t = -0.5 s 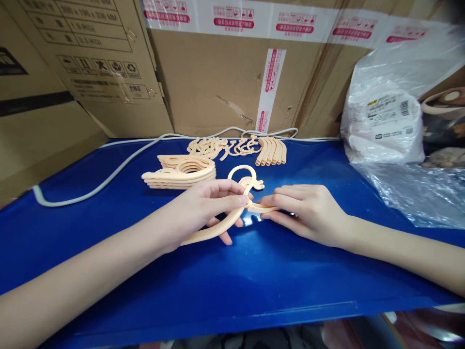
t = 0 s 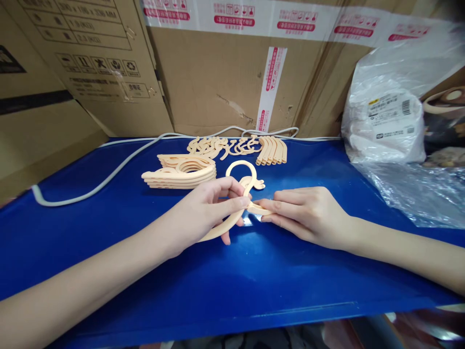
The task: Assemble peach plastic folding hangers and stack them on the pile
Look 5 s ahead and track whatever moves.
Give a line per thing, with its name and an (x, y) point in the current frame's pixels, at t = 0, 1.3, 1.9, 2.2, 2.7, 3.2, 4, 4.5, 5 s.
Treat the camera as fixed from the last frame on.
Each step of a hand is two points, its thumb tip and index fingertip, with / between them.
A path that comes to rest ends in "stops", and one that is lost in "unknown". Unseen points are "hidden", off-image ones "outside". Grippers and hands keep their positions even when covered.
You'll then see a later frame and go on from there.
peach hanger hook with attached arm: (240, 206) (243, 206) (245, 207) (245, 205) (246, 202) (246, 199) (250, 201) (252, 202) (250, 211)
left hand: (259, 199)/(247, 205) (257, 201)/(252, 206) (258, 205)/(256, 206) (257, 203)/(252, 206) (257, 204)/(249, 203) (253, 200)/(247, 202) (256, 200)/(252, 208) (257, 203)/(252, 211) (256, 215)/(243, 226)
right hand: (267, 218)/(257, 209) (276, 219)/(261, 206) (273, 217)/(262, 204) (273, 220)/(261, 206) (272, 223)/(258, 209) (270, 224)/(258, 214) (273, 223)/(259, 215) (274, 223)/(260, 220) (271, 227)/(277, 212)

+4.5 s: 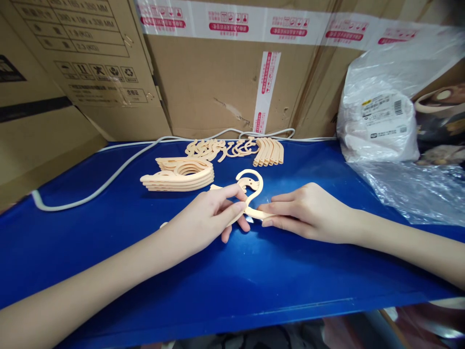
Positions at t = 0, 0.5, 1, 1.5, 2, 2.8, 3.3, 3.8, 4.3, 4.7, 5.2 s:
peach hanger hook with attached arm: (246, 203) (245, 212) (248, 221) (245, 219) (245, 218) (279, 208) (283, 205) (283, 205) (283, 204) (278, 202) (282, 204)
peach curved hanger arm: (271, 215) (274, 212) (276, 206) (269, 200) (266, 181) (268, 170) (269, 174) (267, 180) (268, 181) (266, 180) (276, 175)
peach hanger end piece with clip: (241, 187) (241, 187) (241, 187) (241, 187) (241, 187) (241, 187) (235, 191) (228, 193) (224, 194) (227, 194) (231, 194)
peach hanger end piece with clip: (243, 180) (243, 180) (243, 180) (243, 180) (243, 180) (243, 180) (235, 188) (229, 190) (227, 194) stops
left hand: (252, 204)/(247, 211) (250, 216)/(239, 226) (258, 233)/(235, 234) (251, 226)/(232, 230) (251, 225)/(237, 224) (243, 212)/(244, 193) (243, 219)/(238, 192) (220, 206)/(219, 209) (225, 203)/(226, 204) (222, 202)/(231, 193) (225, 194)/(229, 188)
right hand: (268, 223)/(256, 220) (265, 227)/(272, 212) (266, 234)/(259, 183) (269, 222)/(260, 181) (270, 220)/(259, 200) (283, 182)/(275, 185) (284, 182)/(276, 189) (280, 183)/(276, 191) (277, 184)/(271, 188) (262, 206)/(268, 204) (265, 214)/(270, 209)

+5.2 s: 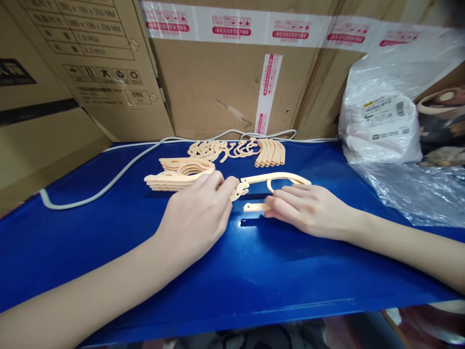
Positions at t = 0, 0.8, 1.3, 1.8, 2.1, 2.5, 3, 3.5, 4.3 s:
peach hanger end piece with clip: (234, 193) (235, 202) (240, 204) (241, 212) (243, 212) (241, 212) (241, 214) (240, 219) (239, 219)
left hand: (228, 193)/(232, 188) (243, 201)/(236, 209) (246, 203)/(242, 214) (249, 220)/(234, 219) (251, 221)/(234, 226) (247, 218)/(229, 226) (243, 218)/(228, 219) (240, 215)/(227, 216) (247, 217)/(229, 223)
right hand: (267, 213)/(272, 209) (270, 213)/(267, 207) (269, 215)/(264, 208) (269, 220)/(262, 212) (269, 220)/(262, 212) (268, 220)/(260, 212) (267, 220)/(256, 212) (266, 223)/(255, 218) (265, 222)/(255, 217)

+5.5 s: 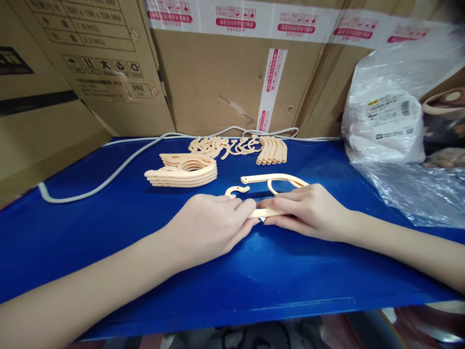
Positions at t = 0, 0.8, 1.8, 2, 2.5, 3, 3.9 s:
peach hanger hook with attached arm: (282, 209) (282, 210) (280, 219) (279, 218) (278, 220) (276, 216) (272, 214)
peach curved hanger arm: (275, 177) (263, 175) (263, 170) (264, 171) (266, 168) (267, 167) (265, 171)
peach hanger end piece with clip: hidden hidden (243, 228) (233, 193) (265, 204) (265, 209) (257, 214)
left hand: (255, 216)/(241, 219) (258, 230)/(249, 228) (243, 235)/(247, 239) (245, 228)/(247, 237) (245, 222)/(252, 234) (239, 214)/(250, 223) (249, 219)/(251, 222)
right hand: (271, 220)/(259, 210) (278, 182)/(269, 186) (278, 183)/(267, 183) (277, 183)/(266, 183) (278, 182)/(268, 181) (278, 181)/(269, 180) (279, 186)/(268, 184)

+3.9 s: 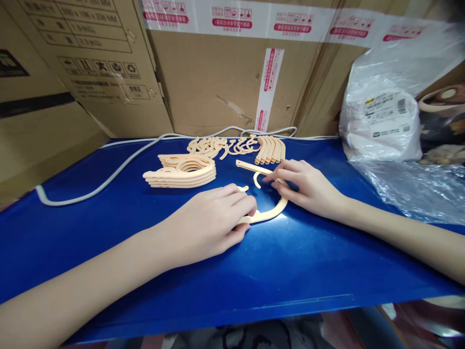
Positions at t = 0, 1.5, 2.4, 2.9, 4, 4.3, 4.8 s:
peach hanger hook with attached arm: (270, 213) (289, 223) (226, 233) (221, 200) (224, 200) (212, 198) (215, 197)
peach curved hanger arm: (262, 171) (287, 256) (253, 233) (237, 210) (239, 222) (240, 215) (245, 205)
peach hanger end piece with clip: (255, 213) hidden (244, 199) (244, 190) (246, 187) (247, 187) (248, 181)
peach hanger end piece with clip: (236, 188) (236, 193) (309, 176) (315, 206) (279, 187) (276, 194) (278, 195)
left hand: (247, 218)/(249, 221) (254, 248)/(278, 257) (241, 208)/(237, 205) (231, 194)/(227, 199) (250, 214)/(247, 202) (250, 215)/(245, 216) (250, 207)/(245, 211)
right hand: (277, 185)/(266, 184) (263, 199)/(252, 200) (292, 149)/(289, 145) (271, 182)/(274, 188) (272, 191)/(262, 188) (269, 195)/(271, 200) (270, 196)/(271, 205)

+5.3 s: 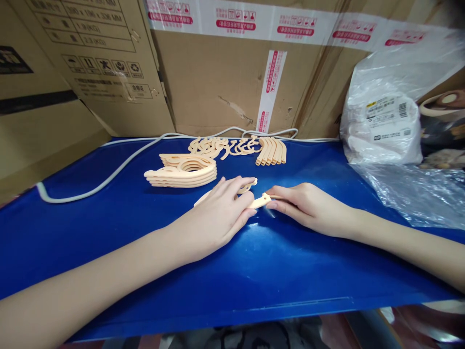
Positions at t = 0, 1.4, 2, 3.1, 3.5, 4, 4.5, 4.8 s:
peach hanger hook with attached arm: (214, 197) (215, 197) (215, 197) (228, 201) stops
peach curved hanger arm: (247, 207) (248, 208) (248, 209) (253, 234) (254, 233) (254, 223) (253, 233) (251, 230)
peach hanger end piece with clip: (248, 185) (249, 187) (249, 188) (245, 186) (245, 182) (240, 176) (241, 179) (243, 182)
peach hanger end piece with clip: (280, 199) (282, 204) (284, 206) (305, 225) (291, 214) (272, 202) (260, 224) (257, 224)
left hand: (254, 210)/(254, 208) (253, 211)/(257, 207) (254, 213)/(254, 211) (251, 213)/(251, 212) (241, 211)/(252, 196) (241, 203)/(250, 190) (240, 204)/(248, 201) (239, 209)/(247, 205)
right hand: (267, 205)/(263, 208) (271, 206)/(259, 193) (269, 208)/(261, 198) (280, 255)/(281, 228) (274, 249)/(271, 219) (270, 230)/(265, 199) (272, 245)/(251, 229) (269, 237)/(251, 229)

